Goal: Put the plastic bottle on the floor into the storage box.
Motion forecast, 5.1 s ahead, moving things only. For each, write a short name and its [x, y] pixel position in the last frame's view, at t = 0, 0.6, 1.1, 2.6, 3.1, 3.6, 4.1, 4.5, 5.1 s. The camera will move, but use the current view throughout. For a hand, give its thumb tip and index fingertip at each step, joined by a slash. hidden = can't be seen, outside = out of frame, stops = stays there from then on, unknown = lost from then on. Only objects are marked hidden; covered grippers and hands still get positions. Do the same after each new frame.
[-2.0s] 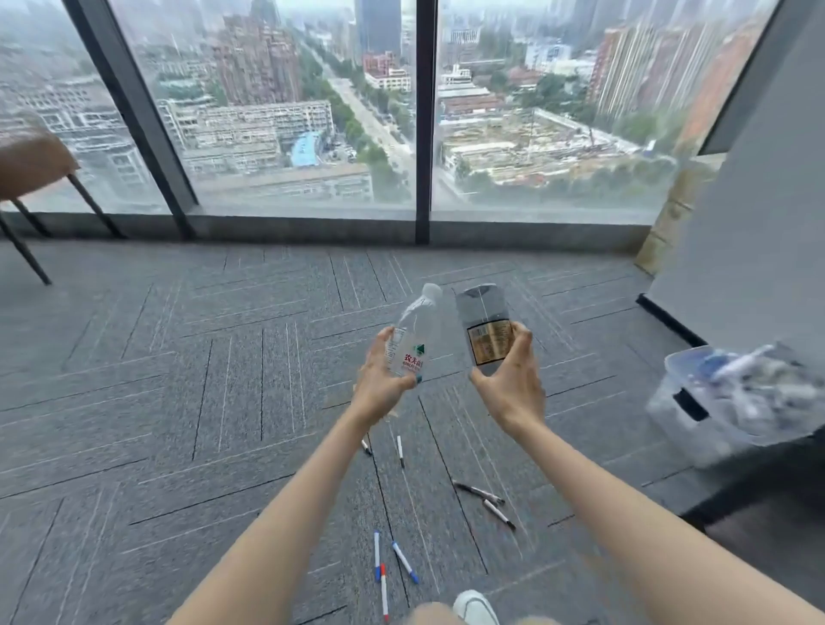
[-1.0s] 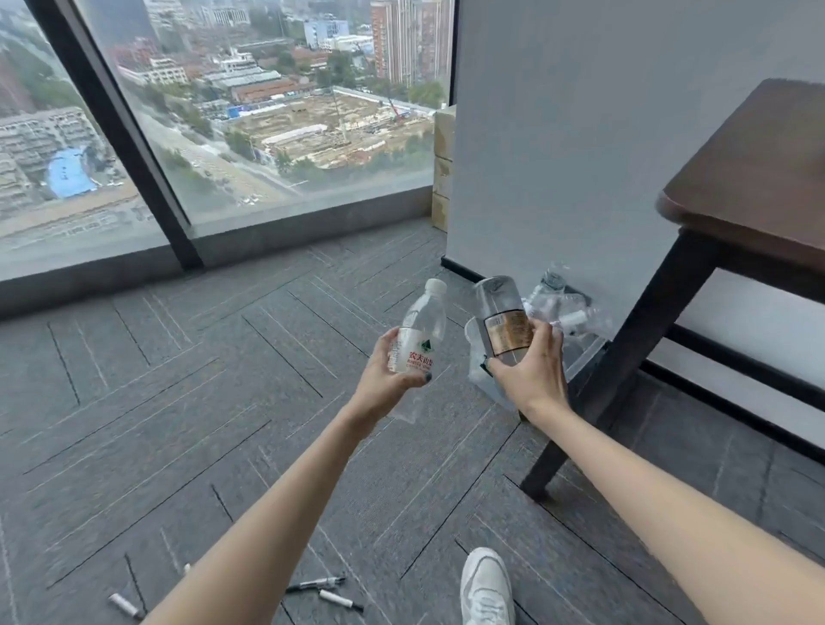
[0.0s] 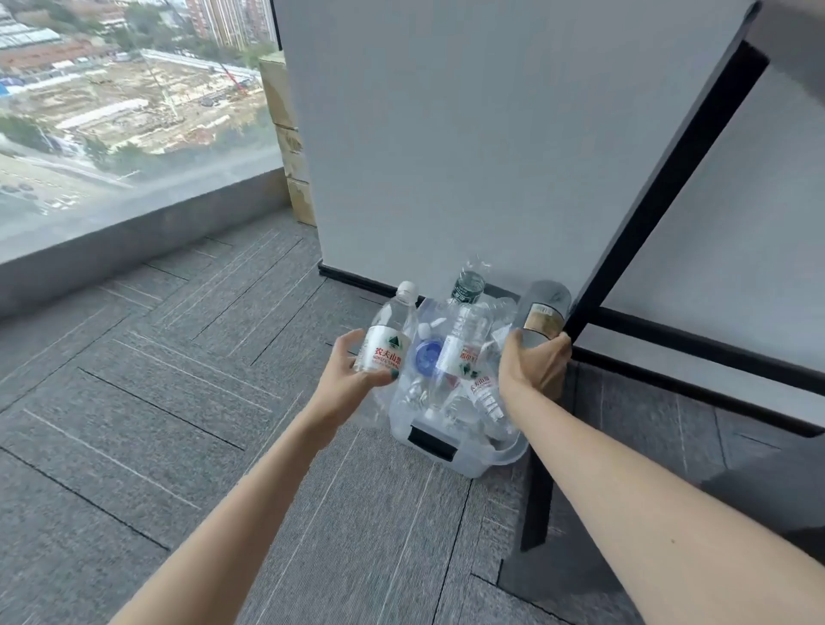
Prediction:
clear bottle with red and white label: [384, 345] [398, 341] [413, 339] [369, 359] [370, 358] [370, 358] [370, 358] [375, 349] [349, 364]
clear bottle with gold label: [541, 325] [509, 342] stops
left hand: [395, 378]/[369, 334] [407, 372]/[383, 348] [427, 365]/[400, 352] [392, 376]/[372, 347] [352, 402]/[358, 400] [263, 444]/[276, 436] [268, 444]/[265, 423] [296, 439]/[283, 409] [294, 441]/[283, 413]
right hand: [517, 327]/[559, 334] [511, 376]/[530, 364] [504, 400]/[514, 384] [457, 382]/[457, 370] [427, 395]/[420, 387] [340, 426]/[335, 419] [318, 413]/[337, 382] [352, 390]/[368, 346] [350, 394]/[368, 356]

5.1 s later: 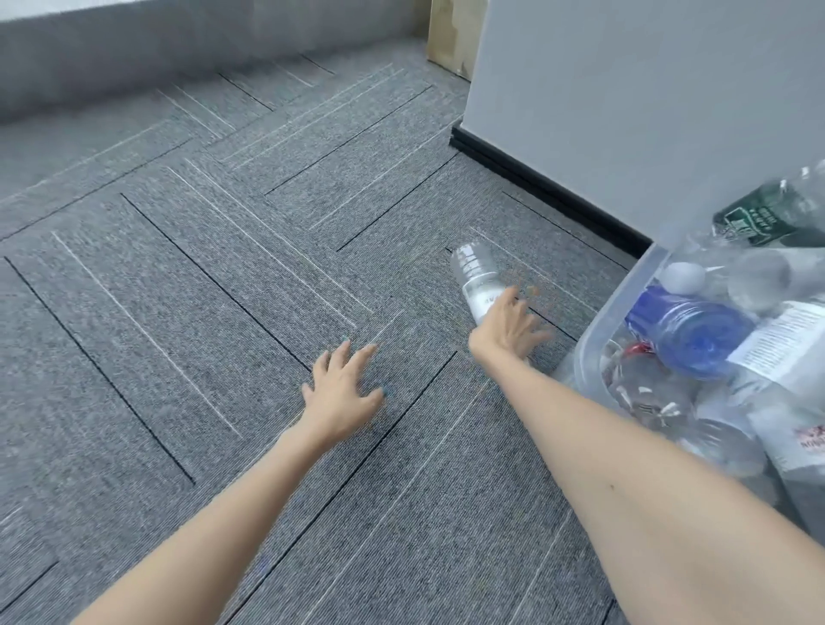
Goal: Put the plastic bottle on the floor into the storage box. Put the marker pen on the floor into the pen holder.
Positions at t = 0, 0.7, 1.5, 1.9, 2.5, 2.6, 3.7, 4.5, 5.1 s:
clear bottle with red and white label: [482, 290] [530, 249] outside outside [782, 211] [782, 211] [782, 211] hidden hidden
left hand: [384, 386]/[374, 339] [417, 391]/[425, 341] [741, 270]/[760, 234] [694, 293]/[713, 261] [709, 319]/[756, 280] [697, 379]/[745, 326] unknown
right hand: [475, 337]/[517, 287] [534, 342]/[622, 259] outside outside outside outside unknown

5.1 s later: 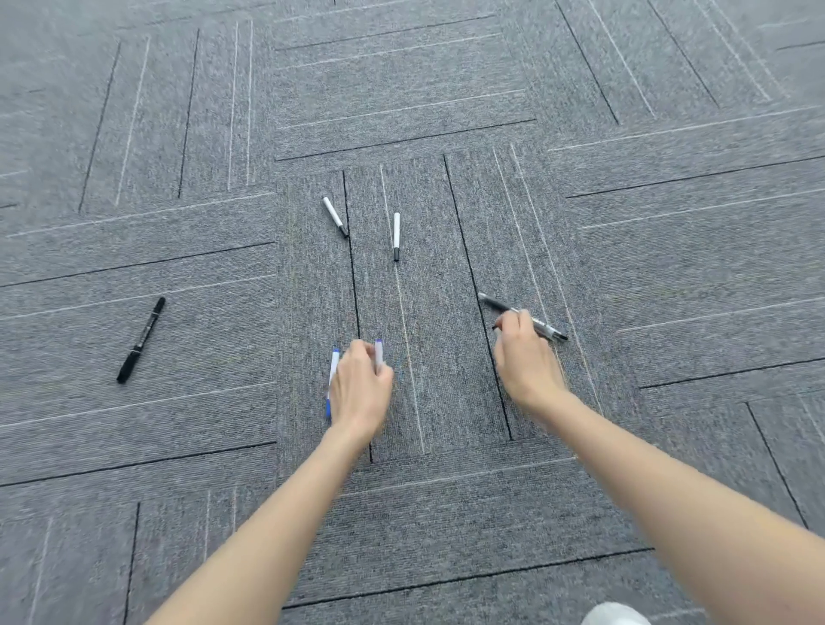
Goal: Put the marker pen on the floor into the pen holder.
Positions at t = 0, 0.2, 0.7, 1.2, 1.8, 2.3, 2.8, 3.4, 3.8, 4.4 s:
white marker with blue cap: [379, 357] [353, 337] [308, 355] [316, 412] outside outside [46, 272] [120, 277] [175, 196] [230, 190]
white marker with blue cap: [333, 380] [347, 351] [315, 360] [331, 409] hidden hidden hidden hidden hidden hidden
white marker with red cap: [333, 437] [333, 437] [333, 437] [333, 412] [89, 199] outside [74, 247] [140, 280] [205, 205] [258, 199]
black marker: [140, 340] [140, 340] [140, 340] [140, 340] [140, 340] [146, 324] [152, 308] [192, 309] [258, 260] [292, 270]
grey and black marker: [522, 317] [521, 316] [471, 338] [411, 378] [301, 204] [182, 162] [233, 244] [269, 249] [329, 203] [373, 210]
white marker with black cap: [513, 345] [511, 326] [475, 342] [411, 380] [276, 195] [118, 117] [217, 231] [257, 241] hidden hidden
white marker with black cap: [335, 216] [335, 216] [335, 216] [335, 216] [335, 216] [335, 216] [335, 216] [335, 216] [329, 209] [370, 216]
left hand: [380, 358]/[374, 355] [353, 348]/[355, 348] [318, 353]/[314, 363] [337, 405]/[319, 418] [158, 218]/[160, 245] outside/[38, 211] [121, 296]/[109, 302] [164, 294]/[158, 304] [231, 220]/[234, 232] [270, 215]/[277, 236]
right hand: [501, 333]/[501, 330] [503, 312]/[502, 301] [471, 345]/[478, 342] [404, 384]/[405, 384] [295, 213]/[296, 231] [154, 147]/[187, 190] [224, 240]/[235, 257] [262, 243]/[271, 258] [317, 211]/[332, 200] [357, 218]/[364, 220]

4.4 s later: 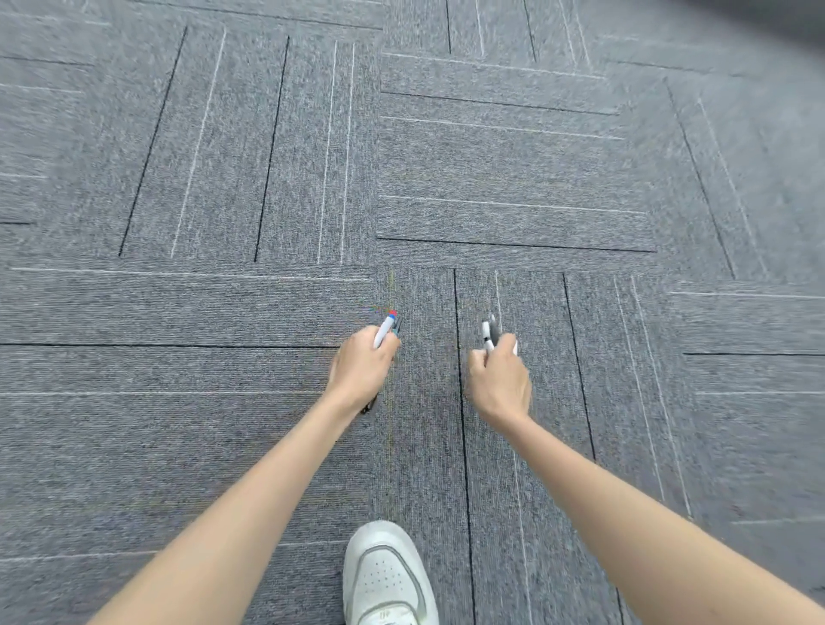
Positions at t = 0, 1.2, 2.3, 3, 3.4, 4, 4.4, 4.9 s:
black marker: [380, 374] outside hidden hidden hidden hidden hidden hidden
grey and black marker: [495, 334] outside hidden hidden hidden hidden hidden hidden
white marker with black cap: [514, 349] outside hidden hidden hidden hidden hidden hidden
right hand: [484, 348]/[490, 351] outside unknown

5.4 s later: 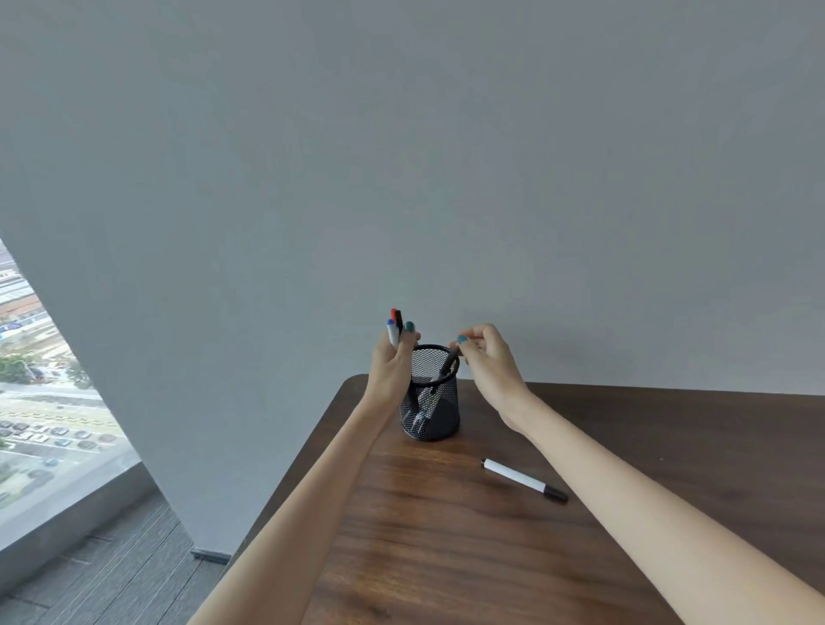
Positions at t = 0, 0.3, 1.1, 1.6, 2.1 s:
white marker with blue cap: [393, 336] [399, 342] [410, 453] stops
white marker with red cap: [396, 322] [408, 332] [417, 378] [424, 413] hidden
black marker: [406, 361] [412, 369] [432, 439] stops
white marker with black cap: [523, 479] [523, 479] [487, 471] [445, 360] [429, 411]
left hand: [410, 322]/[424, 340] [420, 329]/[436, 358] [436, 380]/[423, 366] [435, 421]/[422, 380] [436, 443]/[413, 389]
right hand: [464, 336]/[460, 335] [481, 366]/[475, 368] [471, 469]/[489, 475] [457, 346]/[460, 342] [451, 387]/[454, 369]

